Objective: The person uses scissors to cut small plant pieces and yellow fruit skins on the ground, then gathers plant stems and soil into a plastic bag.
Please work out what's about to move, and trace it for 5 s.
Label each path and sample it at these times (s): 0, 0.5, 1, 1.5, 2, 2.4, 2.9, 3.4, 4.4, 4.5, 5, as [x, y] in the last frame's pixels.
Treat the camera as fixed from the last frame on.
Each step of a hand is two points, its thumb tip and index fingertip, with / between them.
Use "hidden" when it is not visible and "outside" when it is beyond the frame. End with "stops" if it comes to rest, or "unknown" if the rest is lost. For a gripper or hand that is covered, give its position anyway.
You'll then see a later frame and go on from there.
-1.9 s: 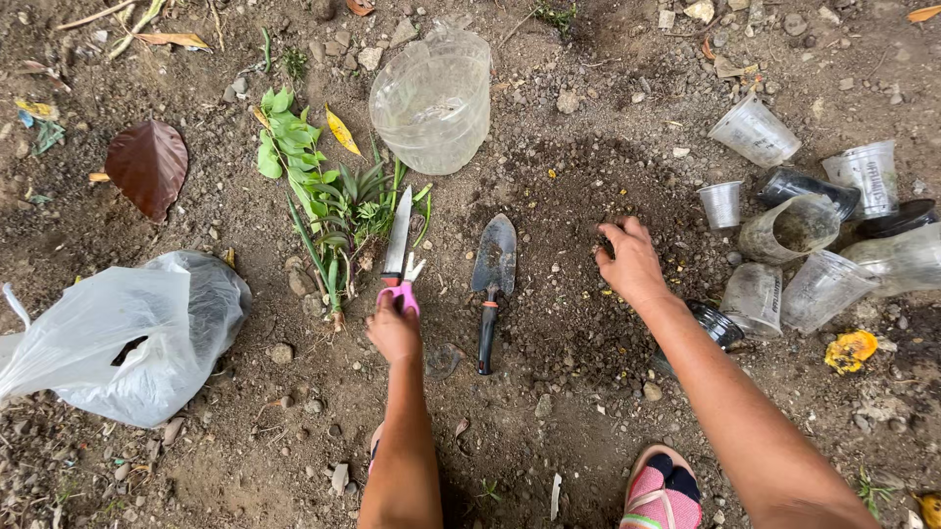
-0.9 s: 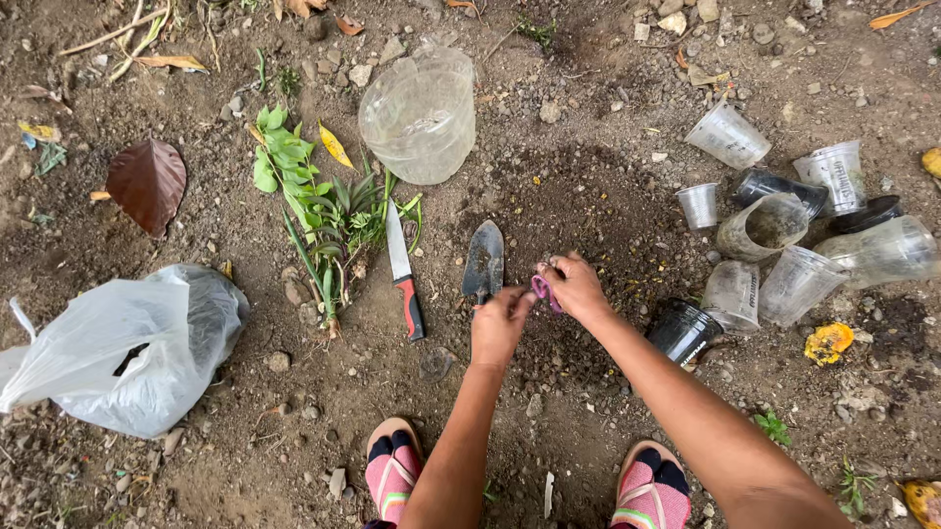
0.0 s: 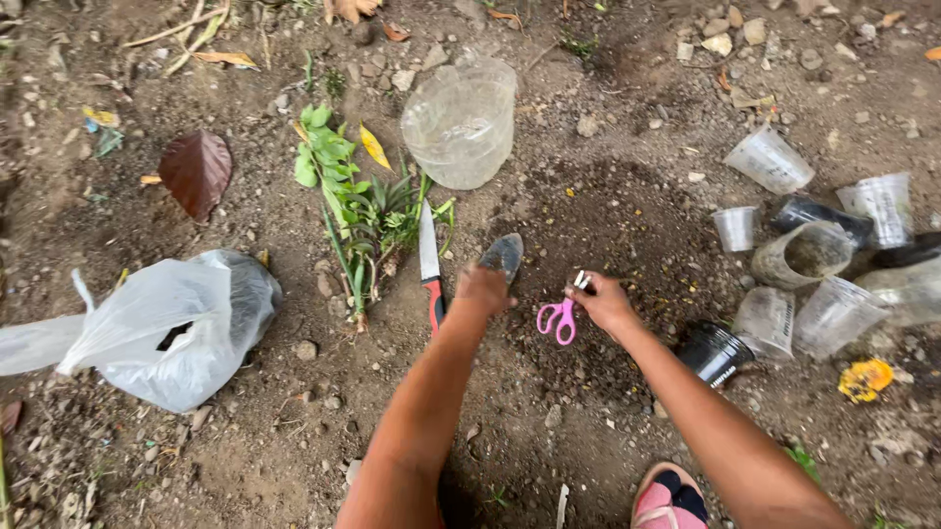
garden trowel with black handle: [497, 264] [480, 291] [480, 291] [480, 291] [480, 291] [480, 291] [483, 284] [501, 290] [595, 290] stops
knife with red and black handle: [431, 270] [431, 270] [431, 270] [431, 270] [431, 270] [431, 270] [431, 270] [459, 280] [555, 252] stops
white plastic bag with soil: [176, 328] [176, 328] [176, 328] [165, 339] [248, 332] [300, 329] [310, 331] [289, 338] [281, 332] [282, 331] [255, 337]
left hand: [515, 306]/[495, 290] [410, 305]/[403, 286] [359, 341]/[362, 339] [210, 336]/[209, 345] [302, 311]/[284, 284] [346, 289]/[292, 231] [400, 286]/[387, 292] [393, 301]/[374, 317] [365, 333]/[341, 299] [361, 340]/[341, 302] [321, 332]/[294, 305]
right hand: [567, 288]/[572, 287] [571, 298]/[577, 274] [364, 301]/[371, 289] [268, 305]/[278, 275] [426, 290]/[430, 284] [480, 298]/[486, 293] [433, 335]/[426, 300] [491, 332]/[492, 298] [432, 329]/[422, 296] [416, 368]/[397, 308] [392, 297]/[386, 286]

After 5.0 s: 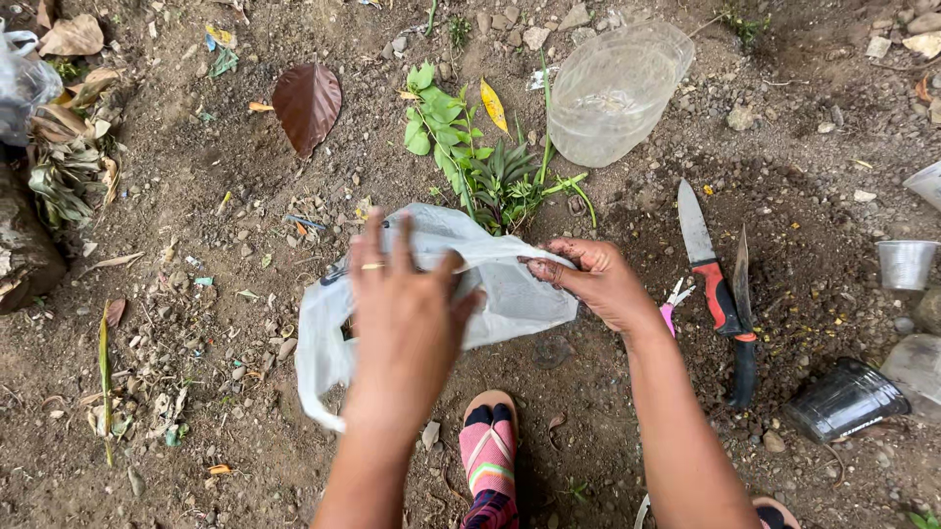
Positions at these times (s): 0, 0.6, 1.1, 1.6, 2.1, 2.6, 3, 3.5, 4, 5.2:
white plastic bag with soil: [426, 291] [455, 278] [465, 291] [461, 299] [463, 291] [475, 286] [478, 286] [476, 288] [472, 294] [481, 278]
left hand: [479, 297]/[454, 264] [428, 286]/[444, 252] [474, 305]/[492, 267] [479, 291]/[495, 257] [462, 274]/[471, 240] [476, 290]/[489, 247] [461, 290]/[468, 246] [468, 302]/[477, 263] [470, 304]/[480, 262] [438, 230]/[430, 196]
right hand: [538, 271]/[529, 259] [531, 318]/[507, 315] [446, 315]/[459, 287] [539, 330]/[536, 291] [591, 325]/[579, 323] [444, 296]/[446, 282] [419, 297]/[422, 273] [420, 368]/[418, 342] [432, 383]/[430, 351] [644, 318]/[635, 292]

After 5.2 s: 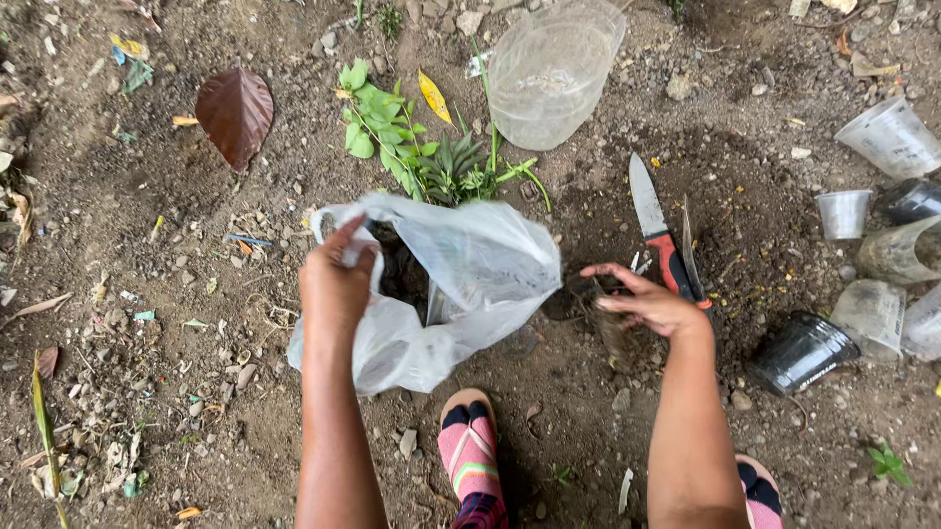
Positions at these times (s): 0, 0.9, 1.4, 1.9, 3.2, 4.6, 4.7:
white plastic bag with soil: [426, 291] [453, 292] [450, 296] [451, 300] [422, 303] [413, 316] [414, 316]
soil clump with stem: [610, 323] [579, 322] [579, 322] [579, 322] hidden hidden hidden
large dark soil clump: hidden hidden hidden hidden [575, 289] [556, 276] [556, 276]
left hand: [374, 246]/[360, 212] [395, 295]/[395, 254] [383, 299]/[382, 262] [375, 305]/[374, 269] [371, 276]/[363, 245] [382, 294]/[376, 256] [373, 298]/[366, 262]
right hand: [599, 305]/[589, 279] [421, 300]/[411, 241] [398, 263]/[397, 236] [388, 260]/[390, 234] [575, 302]/[564, 296] [386, 329]/[377, 309] [387, 336]/[378, 313]

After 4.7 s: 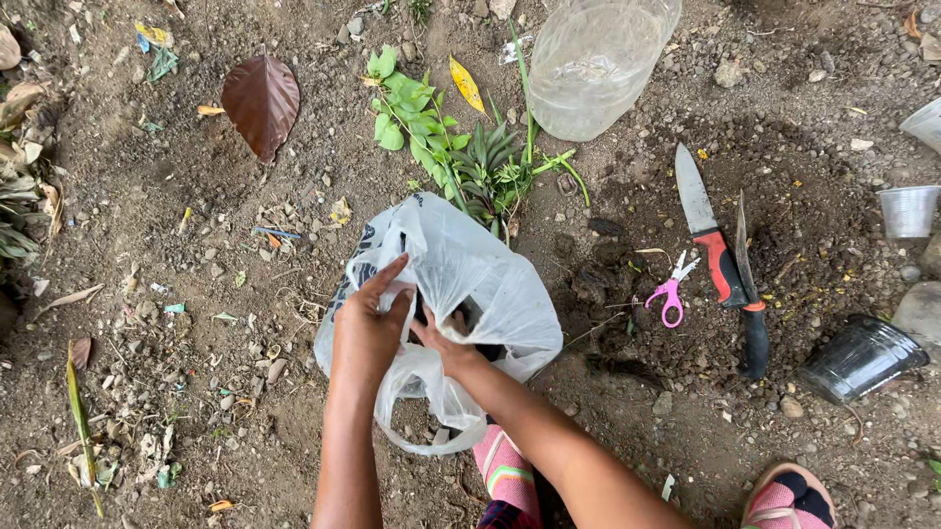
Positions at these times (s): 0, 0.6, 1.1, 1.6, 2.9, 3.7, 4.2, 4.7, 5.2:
knife with red and black handle: [704, 228] [704, 228] [704, 228] [704, 228] [704, 228] [704, 228] [704, 228] [704, 228] [683, 232]
white plastic bag with soil: [438, 309] [439, 305] [394, 319] [428, 297] [295, 327] [354, 317] stops
soil clump with thin roots: hidden hidden [588, 311] hidden [661, 265] [814, 264] [852, 283] [884, 299] hidden
left hand: [412, 298]/[405, 260] [379, 273]/[363, 237] [306, 294]/[290, 280] [751, 223]/[740, 216] [425, 300]/[400, 275] [626, 313]/[624, 299] [700, 264]/[689, 252] [712, 304]/[701, 262] [695, 298]/[667, 267]
right hand: [412, 329]/[404, 307] [469, 301]/[460, 288] [602, 320]/[579, 302] [634, 264]/[643, 253] [656, 287]/[664, 273] [842, 259]/[832, 258] [869, 288]/[865, 280] [905, 297]/[896, 286] [809, 293]/[821, 293]

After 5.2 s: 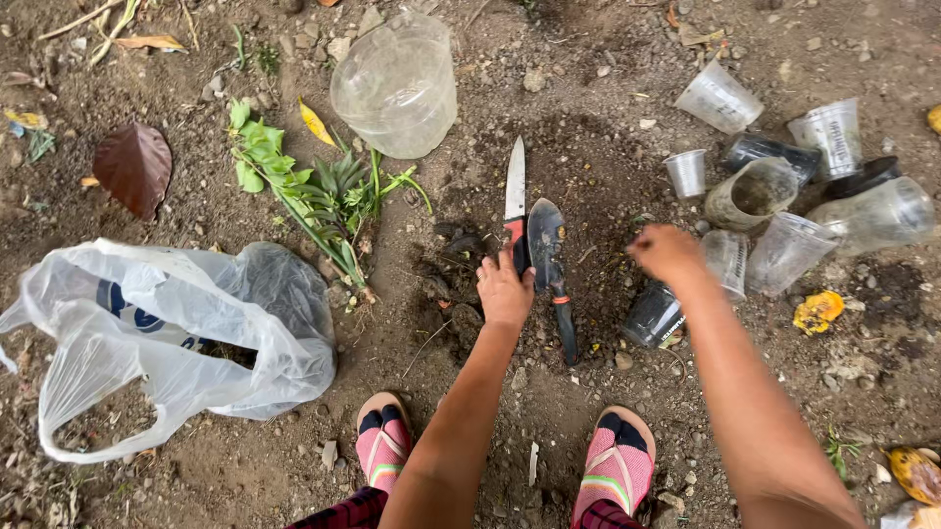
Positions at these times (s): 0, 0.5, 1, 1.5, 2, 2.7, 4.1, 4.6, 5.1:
pink-handled scissors: hidden [508, 316] [513, 314] [513, 314] [513, 314] [513, 314] [509, 272] [416, 270] [391, 242]
garden trowel with black handle: [551, 270] [553, 258] [555, 227] [560, 232] stops
knife with red and black handle: [515, 215] [515, 272] [472, 277] [456, 271] [501, 255] [542, 272] [478, 230] [362, 229] [464, 229]
small dark soil clump: hidden hidden hidden hidden [561, 253] [565, 253] [572, 234] stops
left hand: [532, 270]/[504, 247] [525, 328]/[505, 315] [489, 328]/[469, 338] [472, 313]/[455, 324] [502, 291]/[506, 316] [550, 316]/[538, 325] [500, 279]/[482, 280] [393, 283]/[378, 285] [476, 272]/[459, 283]
right hand: [627, 250]/[642, 248] [557, 299]/[573, 293] [559, 270]/[578, 258] [490, 311]/[507, 308] [589, 265]/[588, 261] [576, 260]/[575, 256] [533, 270]/[532, 268] [587, 249]/[584, 253] [562, 270]/[574, 266]

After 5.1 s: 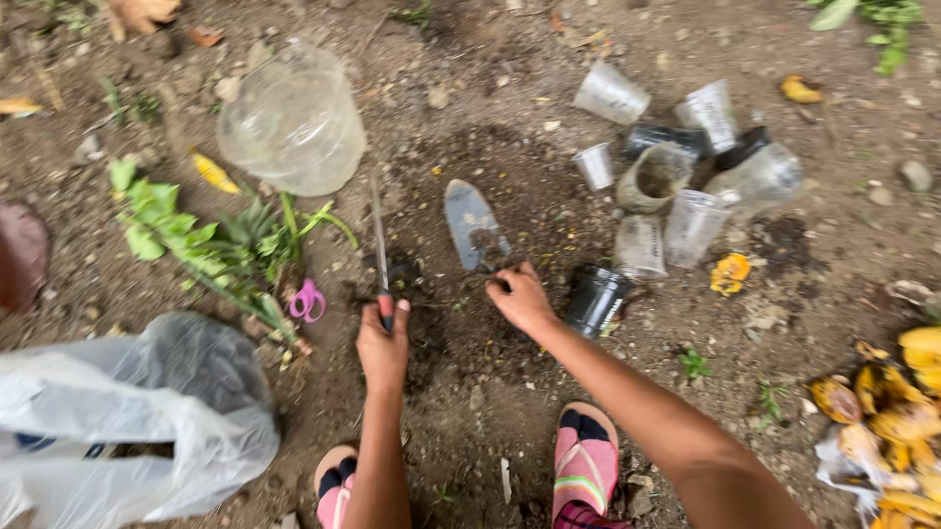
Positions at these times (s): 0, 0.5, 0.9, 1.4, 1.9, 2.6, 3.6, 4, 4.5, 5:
garden trowel with black handle: [482, 245] [474, 253] [474, 280] [497, 260] [493, 257] [509, 278] stops
knife with red and black handle: [382, 264] [460, 282] [481, 269] [461, 274] [441, 270] [478, 293] [467, 274] [481, 274] [478, 292] [483, 286]
small dark soil clump: [490, 250] [490, 250] hidden hidden hidden [503, 278] [473, 295] [483, 273] [491, 275] [493, 273]
left hand: [403, 305]/[389, 319] [494, 319]/[490, 316] [514, 323]/[513, 314] [470, 318]/[467, 336] [459, 311]/[464, 332] [476, 332]/[459, 339] [476, 320]/[461, 319] [486, 315]/[471, 318] [475, 333]/[464, 336] [476, 327]/[464, 324]
right hand: [489, 285]/[500, 278] [497, 277]/[497, 270] [505, 281]/[498, 284] [530, 293]/[523, 274] [507, 275]/[509, 258] [520, 285]/[514, 274] [479, 296]/[481, 290] [484, 293]/[490, 258] [498, 277]/[502, 269] [496, 278]/[501, 270]

